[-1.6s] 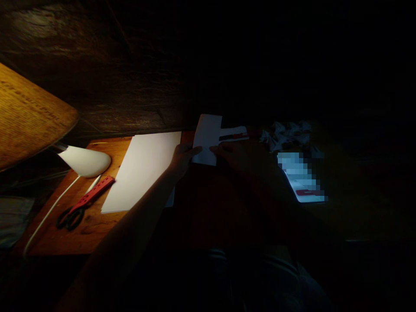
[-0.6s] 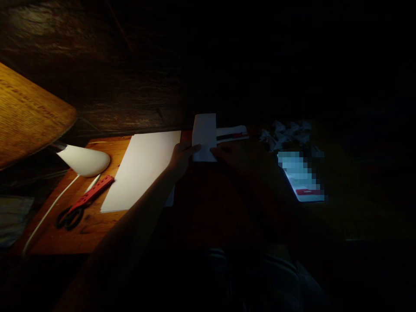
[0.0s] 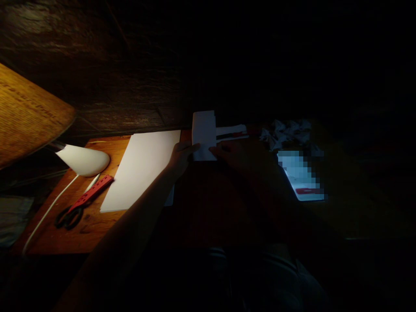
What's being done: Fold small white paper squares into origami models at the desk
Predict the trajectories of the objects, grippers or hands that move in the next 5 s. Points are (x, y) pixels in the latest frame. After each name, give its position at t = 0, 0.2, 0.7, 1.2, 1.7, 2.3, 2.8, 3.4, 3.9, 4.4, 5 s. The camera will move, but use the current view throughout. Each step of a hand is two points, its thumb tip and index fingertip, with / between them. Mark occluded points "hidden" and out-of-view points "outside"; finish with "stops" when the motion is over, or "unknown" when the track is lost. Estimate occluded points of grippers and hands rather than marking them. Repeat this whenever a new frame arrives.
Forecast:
folded white paper: (204, 136) (204, 136) (205, 135) (205, 135) (206, 135) (209, 132) (207, 136) (197, 149) (204, 158) stops
left hand: (202, 144)/(200, 147) (202, 145)/(201, 147) (202, 144)/(200, 147) (203, 144)/(198, 149) (203, 141)/(199, 149) (205, 143)/(200, 152) (203, 143)/(199, 151) (199, 141)/(195, 142) (208, 152)/(204, 152) (208, 152)/(204, 152) (204, 143)/(199, 153)
right hand: (207, 147)/(220, 157) (207, 147)/(219, 157) (208, 147)/(219, 157) (208, 147)/(219, 157) (210, 145)/(218, 155) (215, 142)/(221, 151) (214, 144)/(220, 153) (204, 157)/(213, 165) (206, 149)/(216, 159) stops

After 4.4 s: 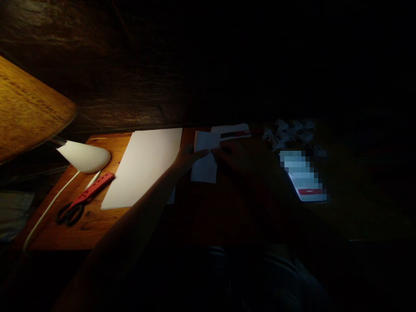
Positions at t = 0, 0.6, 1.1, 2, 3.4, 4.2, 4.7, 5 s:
folded white paper: (205, 157) (207, 156) (207, 156) (206, 162) (211, 155) (211, 152) (211, 161) (214, 170)
left hand: (210, 150)/(206, 150) (206, 141)/(200, 151) (205, 141)/(200, 150) (200, 136)/(194, 149) (208, 148)/(200, 156) (207, 145)/(200, 152) (207, 151)/(201, 156) (213, 160)/(206, 164)
right hand: (208, 148)/(217, 157) (209, 147)/(220, 157) (209, 145)/(221, 156) (208, 154)/(215, 159) (220, 137)/(225, 147) (222, 135)/(229, 146) (226, 131)/(227, 144) (220, 144)/(227, 152)

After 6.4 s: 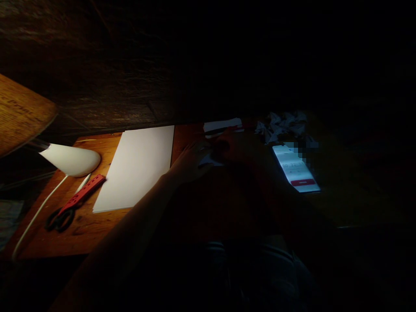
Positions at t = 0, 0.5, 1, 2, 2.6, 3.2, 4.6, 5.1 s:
folded white paper: (210, 159) (211, 160) (209, 160) (209, 156) (211, 157) hidden (205, 166) (207, 164)
left hand: (211, 165)/(215, 152) (210, 165)/(215, 153) (209, 165)/(213, 155) (190, 148)/(190, 154) (204, 157)/(209, 155) (202, 155)/(205, 156) (202, 153)/(201, 152) (197, 153)/(191, 154)
right hand: (219, 151)/(216, 145) (220, 151)/(215, 147) (221, 152)/(218, 150) (230, 146)/(228, 147) (219, 147)/(217, 146) (210, 149)/(209, 150) (212, 150)/(212, 149) (222, 149)/(220, 149)

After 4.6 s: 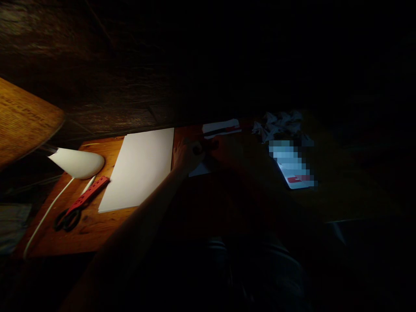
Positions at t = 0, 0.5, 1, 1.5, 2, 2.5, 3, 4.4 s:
folded white paper: (205, 166) (207, 164) (208, 163) (208, 163) (208, 163) (208, 163) (207, 163) (203, 139)
left hand: (202, 154)/(200, 153) (196, 154)/(191, 154) (192, 155)/(186, 155) (192, 155)/(185, 155) (188, 157)/(184, 153) (185, 158)/(182, 152) (183, 157)/(182, 151) (180, 134)/(183, 133)
right hand: (211, 150)/(211, 149) (221, 149)/(219, 149) (231, 146)/(228, 147) (224, 150)/(222, 149) (227, 148)/(225, 148) (228, 147)/(226, 148) (228, 144)/(226, 145) (206, 137)/(217, 138)

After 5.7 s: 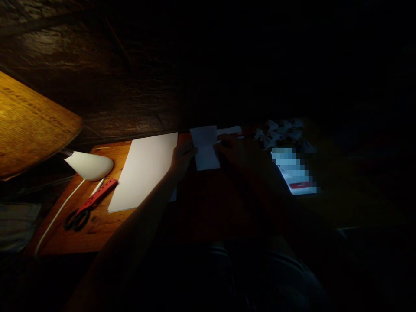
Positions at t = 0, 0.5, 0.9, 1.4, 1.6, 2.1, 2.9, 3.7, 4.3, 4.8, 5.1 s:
folded white paper: (205, 147) (204, 155) (205, 154) (201, 156) (201, 156) (201, 156) (202, 153) (203, 153) (204, 155) (202, 158) (202, 158)
left hand: (199, 150)/(198, 146) (192, 152)/(199, 149) (194, 148)/(196, 146) (202, 151)/(197, 152) (204, 155)/(199, 152) (205, 156)/(199, 153) (199, 147)/(194, 146) (199, 147)/(194, 151) (195, 148)/(191, 148) stops
right hand: (213, 146)/(213, 143) (209, 143)/(209, 148) (208, 154)/(209, 151) (201, 160)/(205, 158) (203, 159)/(206, 158) (204, 150)/(210, 152) (207, 147)/(211, 150) (208, 147)/(211, 150) (208, 146)/(213, 150) (206, 150)/(211, 155) (204, 150)/(211, 156)

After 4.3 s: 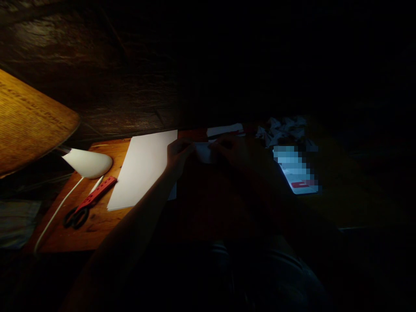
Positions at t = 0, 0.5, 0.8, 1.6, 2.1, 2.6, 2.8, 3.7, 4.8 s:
folded white paper: (204, 153) (202, 156) (202, 156) (204, 156) (207, 168) (209, 163) (208, 163) (211, 157) (211, 167)
left hand: (195, 146)/(191, 146) (193, 147)/(189, 148) (194, 147)/(190, 148) (200, 147)/(193, 153) (207, 155)/(197, 161) (207, 153)/(200, 159) (207, 153)/(200, 159) (206, 150)/(200, 158) (208, 156)/(202, 159)
right hand: (209, 144)/(214, 148) (206, 148)/(212, 153) (205, 148)/(212, 154) (209, 146)/(214, 153) (206, 153)/(212, 158) (208, 149)/(214, 153) (209, 149)/(214, 153) (212, 144)/(217, 149) (206, 152)/(216, 157)

